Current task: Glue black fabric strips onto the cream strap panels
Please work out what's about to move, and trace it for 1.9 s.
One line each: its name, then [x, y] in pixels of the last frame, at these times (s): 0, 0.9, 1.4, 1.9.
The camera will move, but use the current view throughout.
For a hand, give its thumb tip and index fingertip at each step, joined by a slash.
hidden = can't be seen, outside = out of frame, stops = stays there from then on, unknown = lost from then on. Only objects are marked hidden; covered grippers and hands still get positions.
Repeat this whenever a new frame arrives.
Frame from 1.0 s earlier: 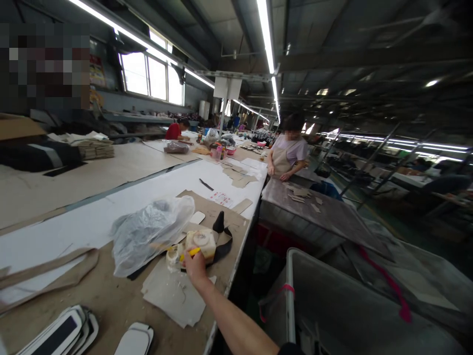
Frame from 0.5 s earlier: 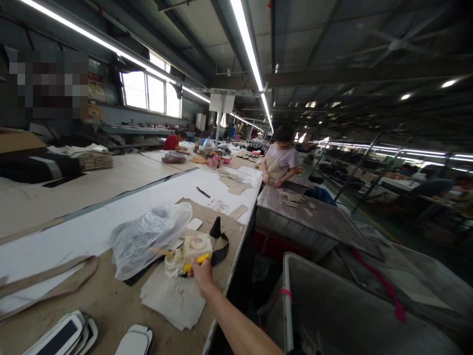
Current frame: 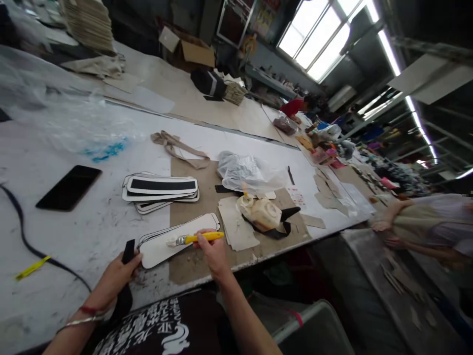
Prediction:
yellow-handled glue brush: [197, 239] [204, 231] [223, 226] [202, 245]
right hand: [199, 234]/[199, 233] [206, 230]/[204, 228] [222, 226]/[219, 222] [202, 244]/[196, 239]

